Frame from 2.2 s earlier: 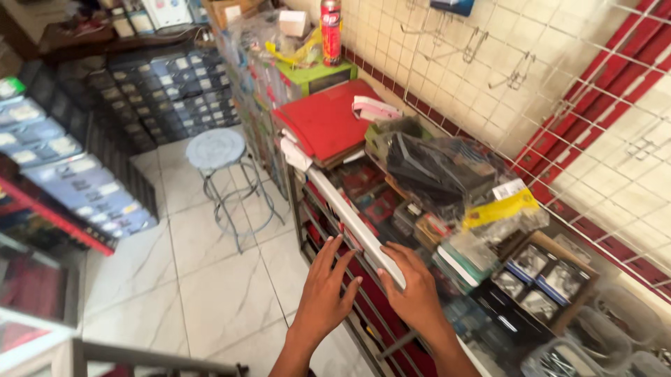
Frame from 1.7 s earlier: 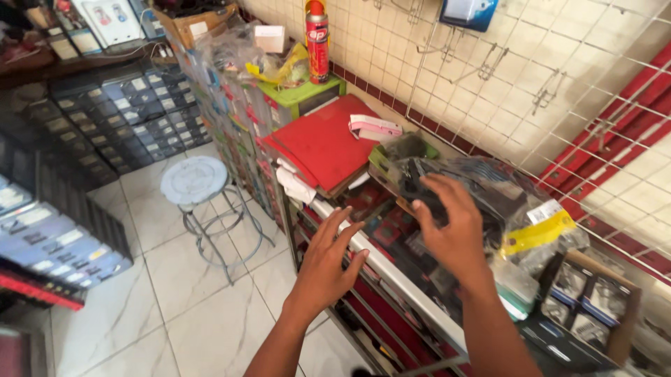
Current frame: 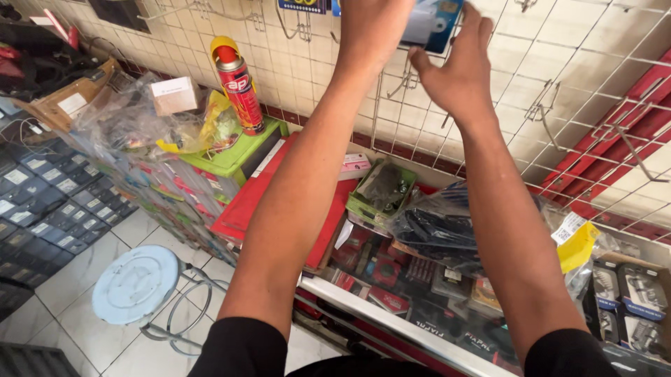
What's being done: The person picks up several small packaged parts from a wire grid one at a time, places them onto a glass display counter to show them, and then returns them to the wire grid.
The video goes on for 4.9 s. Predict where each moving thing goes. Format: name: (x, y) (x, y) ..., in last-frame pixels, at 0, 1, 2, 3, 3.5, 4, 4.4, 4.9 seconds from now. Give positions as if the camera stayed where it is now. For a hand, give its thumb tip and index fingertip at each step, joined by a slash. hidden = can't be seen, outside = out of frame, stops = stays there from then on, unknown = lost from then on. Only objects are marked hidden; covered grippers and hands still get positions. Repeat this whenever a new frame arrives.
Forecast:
blue KNZ blister pack: (430, 19) (427, 18) (412, 39) (349, 184) (297, 273) outside outside outside
left hand: outside outside outside/(399, 2) (343, 210)/(338, 193) (303, 295)/(296, 289) outside outside outside
right hand: (417, 54)/outside (418, 44)/(458, 13) (394, 70)/(407, 28) (351, 209)/(356, 187) (312, 291)/(305, 275) outside outside outside

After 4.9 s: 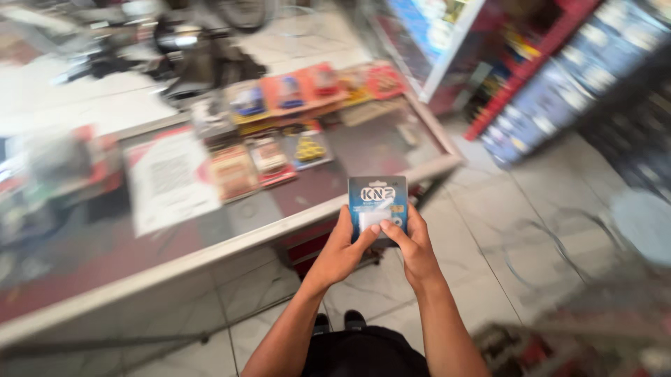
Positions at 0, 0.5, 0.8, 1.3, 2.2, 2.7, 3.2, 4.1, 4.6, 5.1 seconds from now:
blue KNZ blister pack: (377, 209) (308, 233) (221, 303) outside outside outside outside outside outside outside
left hand: (376, 225)/(371, 210) (316, 249)/(302, 240) (233, 319)/(220, 309) outside outside outside outside outside outside outside
right hand: (385, 223)/(384, 202) (321, 239)/(309, 223) (235, 307)/(222, 289) outside outside outside outside outside outside outside

